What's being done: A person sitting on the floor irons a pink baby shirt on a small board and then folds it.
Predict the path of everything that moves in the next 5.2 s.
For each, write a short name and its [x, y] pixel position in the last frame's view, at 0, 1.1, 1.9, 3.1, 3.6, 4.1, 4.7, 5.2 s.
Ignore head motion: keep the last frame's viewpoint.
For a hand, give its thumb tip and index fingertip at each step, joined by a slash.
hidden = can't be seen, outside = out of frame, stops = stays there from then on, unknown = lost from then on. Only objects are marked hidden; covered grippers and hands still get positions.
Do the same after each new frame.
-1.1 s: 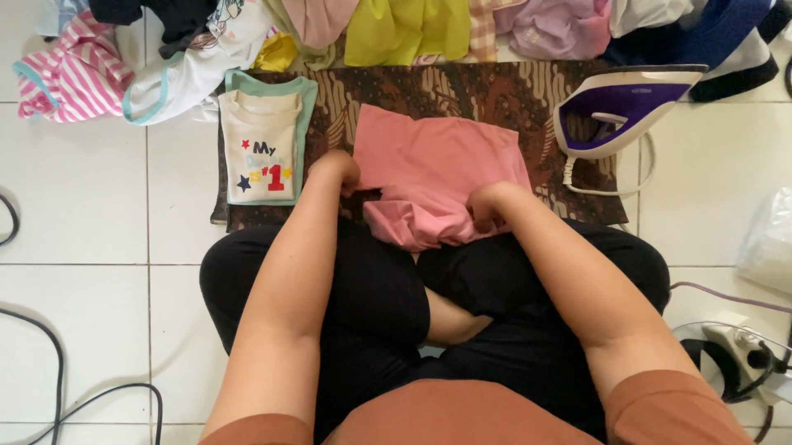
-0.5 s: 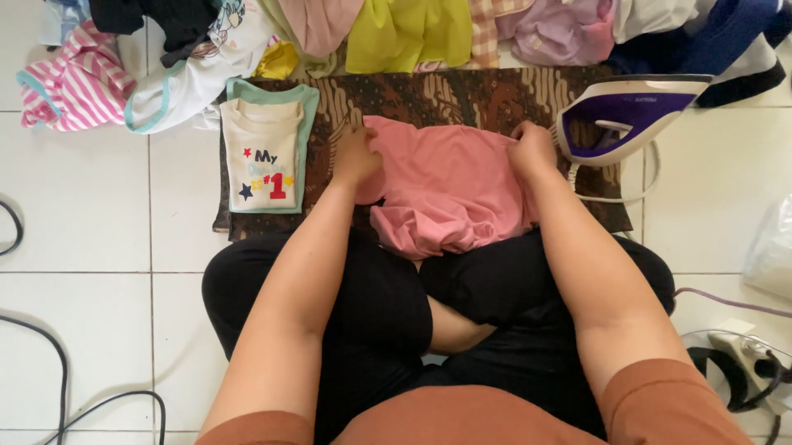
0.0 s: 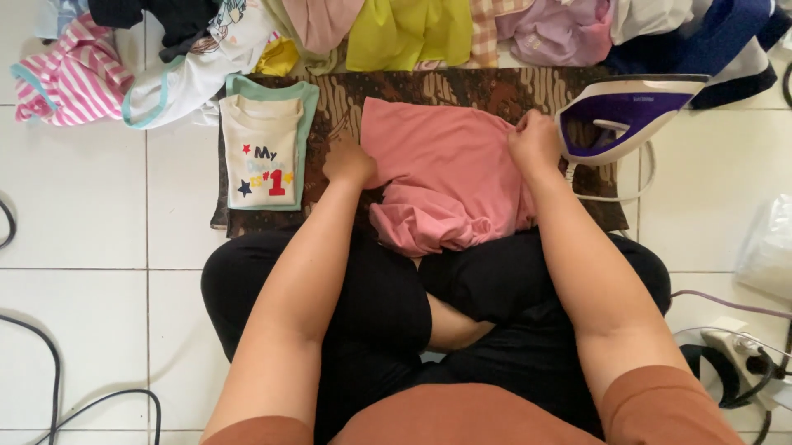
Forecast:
purple and white iron: [621, 117] [611, 112] [496, 150] [465, 155] [459, 152] [448, 149] [438, 152] [430, 150]
left hand: [372, 160]/[347, 141] [367, 163]/[353, 139] [386, 147]/[377, 120] [365, 153]/[345, 139] [359, 167]/[346, 164] [368, 140]/[357, 126] [374, 141]/[371, 120] [366, 145]/[361, 117]
right hand: [515, 133]/[522, 133] [586, 136]/[625, 131] [492, 138]/[504, 116] [453, 154]/[478, 140] [451, 149]/[473, 137] [437, 141]/[462, 132] [432, 153]/[452, 138] [415, 144]/[438, 132]

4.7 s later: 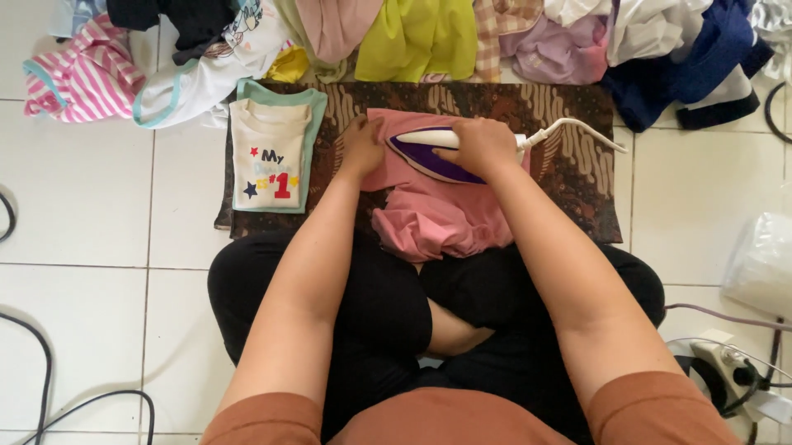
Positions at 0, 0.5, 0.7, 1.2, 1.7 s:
purple and white iron: [448, 152] [439, 150] [437, 153] [433, 145] [435, 141]
left hand: [382, 141]/[380, 120] [375, 144]/[371, 117] [373, 143]/[370, 117] [364, 150]/[349, 142] [370, 166]/[361, 166]
right hand: [442, 152]/[461, 139] [425, 143]/[447, 134] [425, 152]/[441, 139] [423, 140]/[447, 131] [426, 133]/[450, 129]

